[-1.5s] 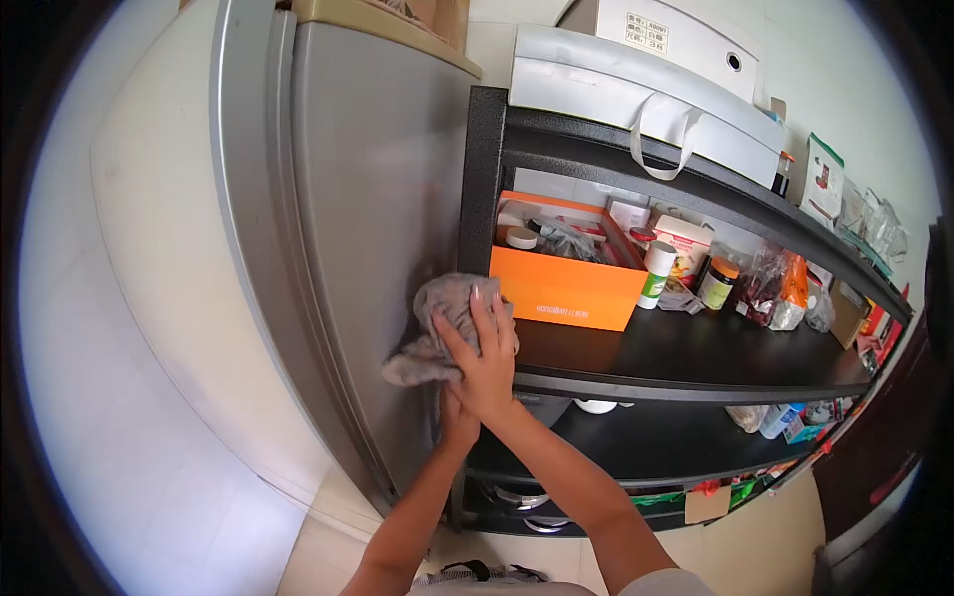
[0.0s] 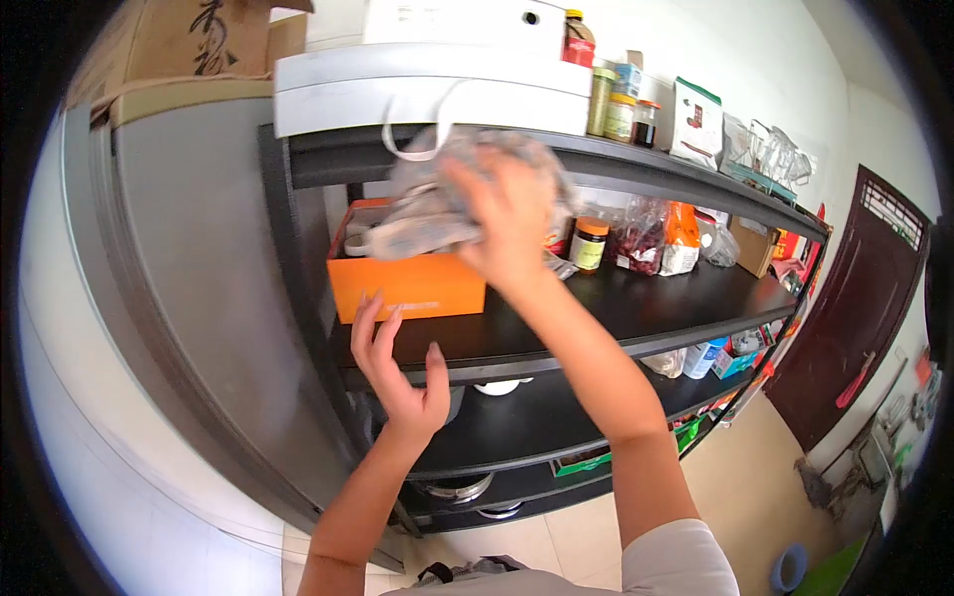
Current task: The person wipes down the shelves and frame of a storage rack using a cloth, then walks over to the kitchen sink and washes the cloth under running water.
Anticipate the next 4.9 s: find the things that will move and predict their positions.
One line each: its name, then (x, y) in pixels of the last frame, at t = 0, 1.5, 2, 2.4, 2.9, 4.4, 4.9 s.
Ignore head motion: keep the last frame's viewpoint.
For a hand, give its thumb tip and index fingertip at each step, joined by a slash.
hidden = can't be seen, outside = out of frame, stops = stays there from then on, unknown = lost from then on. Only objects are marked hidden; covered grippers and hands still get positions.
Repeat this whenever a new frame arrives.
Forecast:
grey cleaning cloth: (462, 191) (723, 200) (795, 216) (798, 228) (794, 234) (845, 254) (825, 260)
left hand: (429, 348)/(396, 309) (713, 224)/(712, 184) (734, 229)/(745, 194) (778, 250)/(787, 221) (787, 249)/(790, 225) (836, 250)/(843, 238) (825, 251)/(836, 237)
right hand: (464, 226)/(454, 166) (703, 222)/(727, 183) (793, 223)/(806, 214) (794, 238)/(809, 215) (788, 250)/(802, 225) (843, 255)/(853, 250) (821, 269)/(831, 257)

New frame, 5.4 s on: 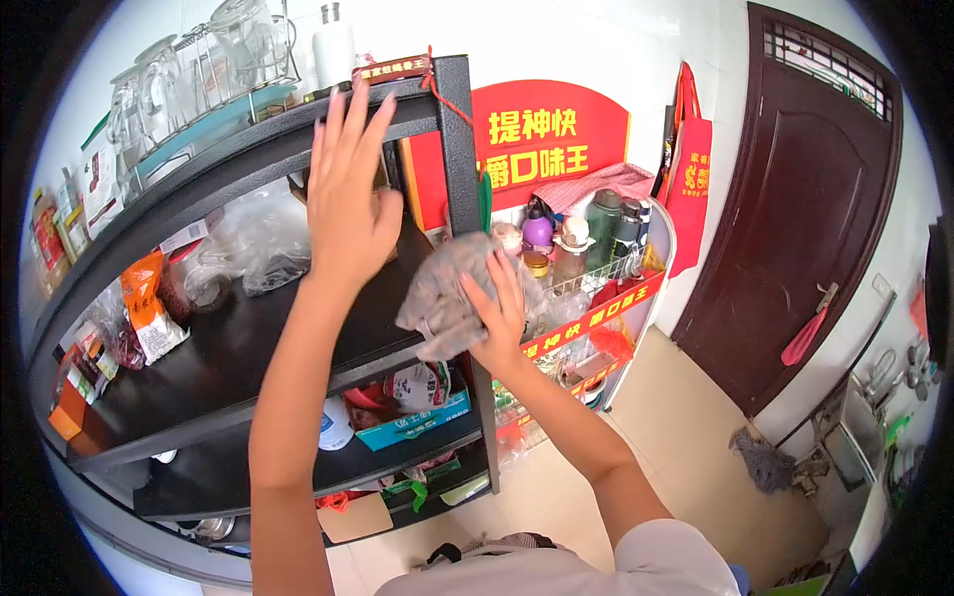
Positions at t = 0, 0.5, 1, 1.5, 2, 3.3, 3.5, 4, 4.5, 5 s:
grey cleaning cloth: (459, 295) (472, 361) (494, 382) (497, 367) (489, 359) (486, 375) (493, 395) (483, 431) (421, 450) (378, 464)
left hand: (374, 186)/(395, 98) (456, 313)/(435, 263) (494, 399)/(474, 365) (505, 395)/(495, 385) (501, 406)/(492, 399) (497, 406)/(486, 400) (496, 421)/(490, 417) (484, 460)/(477, 445) (403, 474)/(394, 459) (348, 479)/(339, 463)
right hand: (467, 314)/(464, 276) (463, 379)/(481, 350) (491, 388)/(495, 370) (489, 384)/(493, 355) (488, 376)/(492, 341) (485, 387)/(490, 366) (484, 406)/(487, 385) (478, 445)/(494, 419) (418, 470)/(414, 443) (370, 488)/(362, 459)

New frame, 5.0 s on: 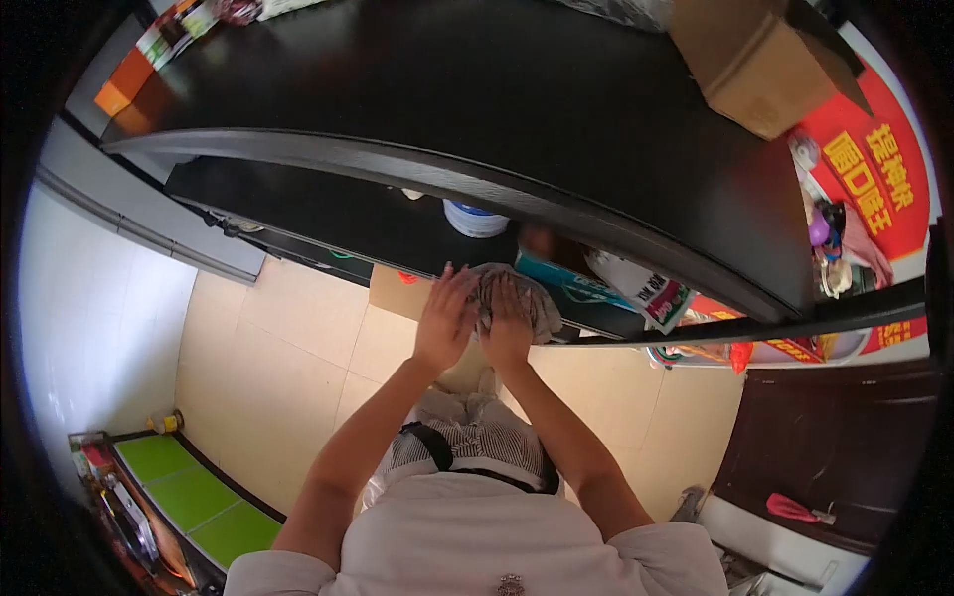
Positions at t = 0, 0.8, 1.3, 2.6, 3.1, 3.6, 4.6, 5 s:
grey cleaning cloth: (511, 299) (325, 204) (317, 167) (150, 197) (102, 172) (114, 171) (133, 179) (141, 185)
left hand: (472, 309)/(477, 281) (314, 252)/(308, 219) (274, 217)/(270, 189) (139, 205)/(144, 201) (99, 178)/(94, 173) (114, 160)/(115, 153) (131, 173)/(137, 163) (150, 185)/(158, 175)
right hand: (479, 318)/(498, 282) (328, 210)/(325, 179) (314, 177)/(308, 148) (151, 190)/(157, 182) (106, 177)/(110, 153) (109, 165)/(112, 156) (134, 174)/(140, 161) (128, 177)/(131, 164)

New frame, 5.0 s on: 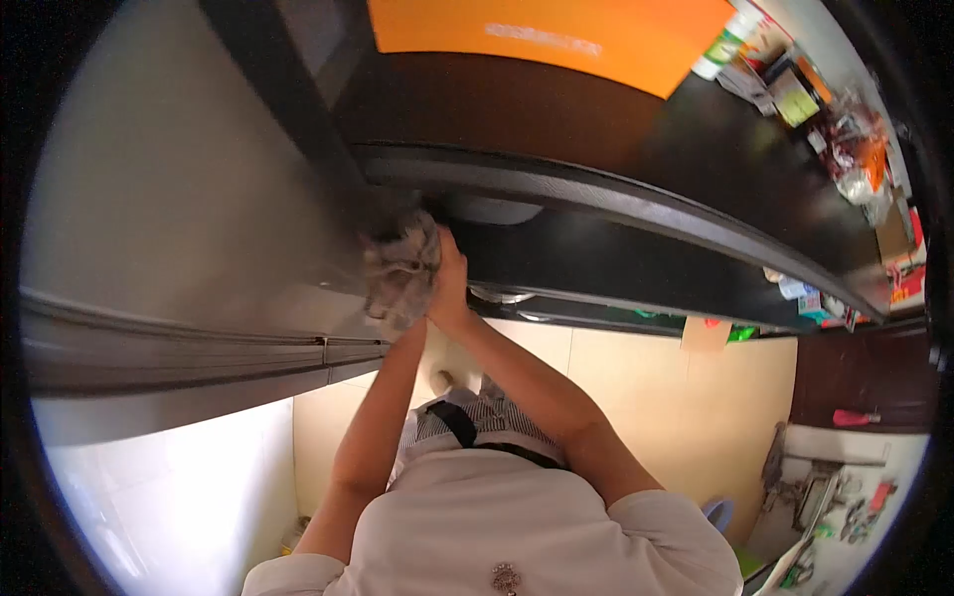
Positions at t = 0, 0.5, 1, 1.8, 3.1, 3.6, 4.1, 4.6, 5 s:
grey cleaning cloth: (401, 268) (413, 279) (516, 273) (607, 276) (465, 419) (441, 311) (432, 298) (474, 295) (560, 305)
left hand: (375, 260)/(385, 238) (420, 275)/(412, 253) (429, 295)/(398, 269) (598, 330)/(594, 304) (456, 422)/(462, 401) (434, 306)/(421, 301) (420, 285)/(428, 279) (500, 294)/(484, 283) (582, 301)/(568, 299)
right hand: (409, 257)/(418, 222) (427, 288)/(432, 257) (523, 287)/(537, 245) (632, 299)/(632, 270) (506, 457)/(511, 429) (486, 321)/(465, 320) (430, 291)/(422, 283) (492, 290)/(483, 283) (577, 309)/(572, 300)

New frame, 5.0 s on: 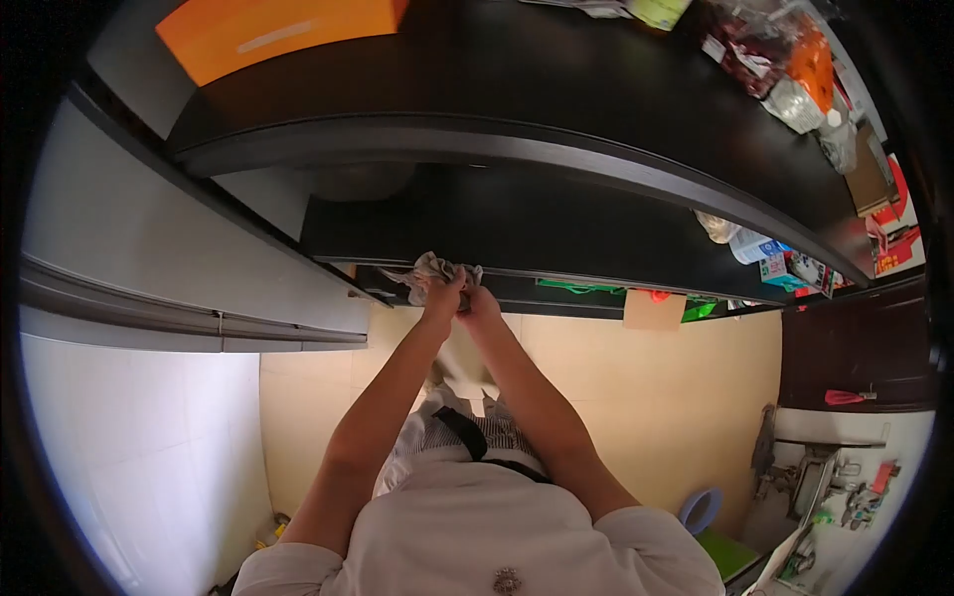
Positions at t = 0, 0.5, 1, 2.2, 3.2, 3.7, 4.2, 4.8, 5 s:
grey cleaning cloth: (441, 277) (566, 288) (585, 293) (695, 302) (756, 307) (752, 309) (789, 316) (767, 311) (777, 312)
left hand: (459, 270)/(450, 270) (577, 280)/(557, 278) (586, 283)/(574, 277) (709, 305)/(702, 297) (770, 305)/(768, 306) (767, 307)/(763, 306) (786, 313)/(784, 314) (766, 305)/(765, 304) (778, 307)/(776, 306)
right hand: (461, 280)/(458, 271) (588, 292)/(583, 286) (587, 296)/(586, 293) (687, 303)/(688, 301) (753, 306)/(751, 303) (737, 308)/(737, 305) (797, 317)/(796, 317) (772, 309)/(770, 306) (781, 312)/(779, 310)

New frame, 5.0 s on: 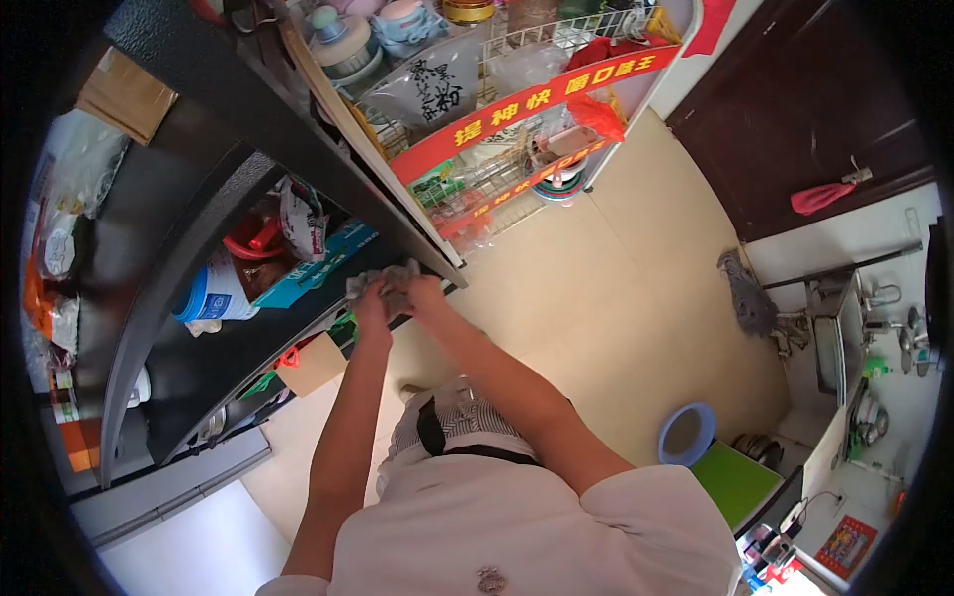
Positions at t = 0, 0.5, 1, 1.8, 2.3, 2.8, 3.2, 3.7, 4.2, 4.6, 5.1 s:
grey cleaning cloth: (388, 289) (424, 291) (408, 335) (418, 421) (459, 433) (503, 389) (516, 364) (460, 305) (426, 219) (391, 232) (379, 230)
left hand: (378, 282)/(382, 280) (405, 305)/(404, 307) (369, 351)/(370, 328) (411, 441)/(405, 430) (447, 430)/(452, 418) (479, 403)/(474, 394) (557, 376)/(491, 334) (434, 310)/(416, 289) (368, 278)/(345, 244) (406, 275)/(393, 244) (385, 271)/(333, 247)
right hand: (398, 280)/(396, 279) (445, 292)/(453, 280) (436, 328)/(433, 285) (442, 379)/(435, 374) (501, 357)/(521, 295) (524, 375)/(502, 352) (537, 345)/(499, 329) (539, 289)/(515, 249) (435, 245)/(444, 189) (382, 256)/(406, 178) (356, 251)/(384, 167)

